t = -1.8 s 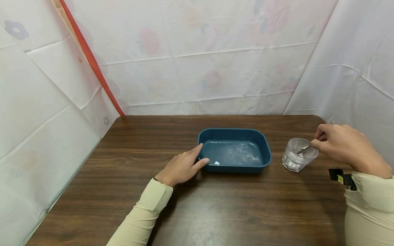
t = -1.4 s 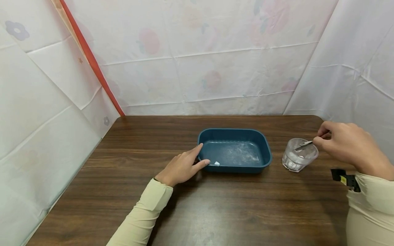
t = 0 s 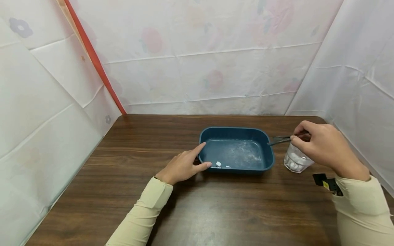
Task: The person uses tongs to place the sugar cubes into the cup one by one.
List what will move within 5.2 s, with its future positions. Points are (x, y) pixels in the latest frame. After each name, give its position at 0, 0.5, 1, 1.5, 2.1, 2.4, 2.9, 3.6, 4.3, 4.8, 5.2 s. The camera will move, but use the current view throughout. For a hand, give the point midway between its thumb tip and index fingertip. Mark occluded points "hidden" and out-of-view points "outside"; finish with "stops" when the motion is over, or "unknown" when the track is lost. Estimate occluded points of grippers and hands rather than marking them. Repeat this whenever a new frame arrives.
dark metal tongs: (286, 139) (280, 142) (273, 146) (265, 150) (254, 158) (251, 160) (244, 162) (235, 163) (234, 160) stops
white sugar cube: (228, 167) (228, 167) (228, 167) (228, 167) (228, 167) (228, 167) (224, 166) (216, 164) (216, 160) stops
white sugar cube: (219, 164) (219, 164) (219, 164) (219, 164) (219, 164) (219, 164) (219, 164) (215, 159) (216, 155) stops
right hand: (290, 138) (282, 141) (274, 145) (264, 149) (253, 158) (250, 160) (242, 164) (234, 166) (233, 164) stops

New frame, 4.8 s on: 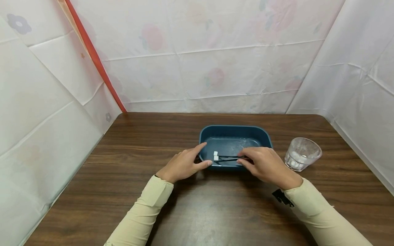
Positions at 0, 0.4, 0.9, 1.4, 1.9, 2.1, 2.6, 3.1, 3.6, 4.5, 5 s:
dark metal tongs: (233, 159) (233, 158) (233, 160) (232, 160) (233, 160) (233, 160) (233, 160) (235, 159) (238, 156) (246, 147) (257, 140)
white sugar cube: (216, 158) (216, 158) (215, 159) (216, 159) (216, 159) (216, 160) (217, 160) (219, 159) (221, 156) (230, 147) (240, 139)
right hand: (232, 161) (231, 162) (233, 162) (233, 163) (233, 163) (233, 162) (234, 161) (235, 161) (238, 158) (249, 150) (260, 143)

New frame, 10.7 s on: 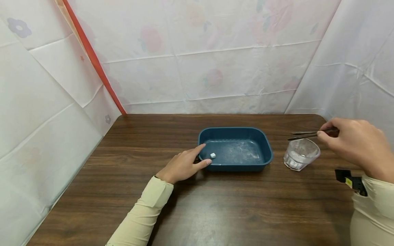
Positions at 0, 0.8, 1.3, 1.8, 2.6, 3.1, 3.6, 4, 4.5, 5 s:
dark metal tongs: (311, 134) (285, 140) (274, 144) (263, 148) (249, 153) (244, 155) (238, 156) (233, 157) (229, 157) (229, 157)
right hand: (316, 133) (289, 139) (276, 143) (264, 147) (248, 154) (243, 155) (237, 158) (233, 159) (230, 160) (228, 160)

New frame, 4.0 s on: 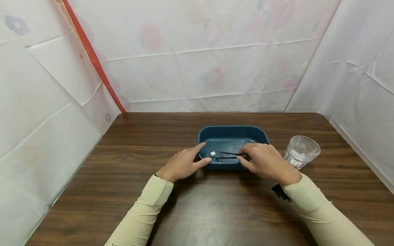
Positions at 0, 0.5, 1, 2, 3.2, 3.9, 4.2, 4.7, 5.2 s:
white sugar cube: (212, 154) (212, 154) (212, 154) (213, 154) (214, 154) (218, 151) (221, 150) stops

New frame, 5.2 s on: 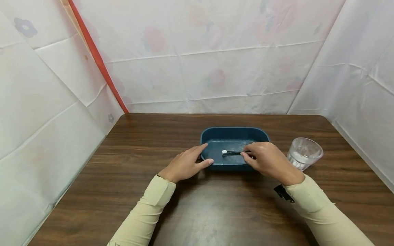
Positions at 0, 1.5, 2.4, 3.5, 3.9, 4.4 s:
dark metal tongs: (238, 153) (243, 149) (246, 148) (252, 144) (257, 141) hidden
white sugar cube: (224, 152) (229, 147) (231, 146) (237, 142) (241, 140) hidden
right hand: (237, 155) (243, 151) (245, 150) (252, 146) (256, 144) unknown

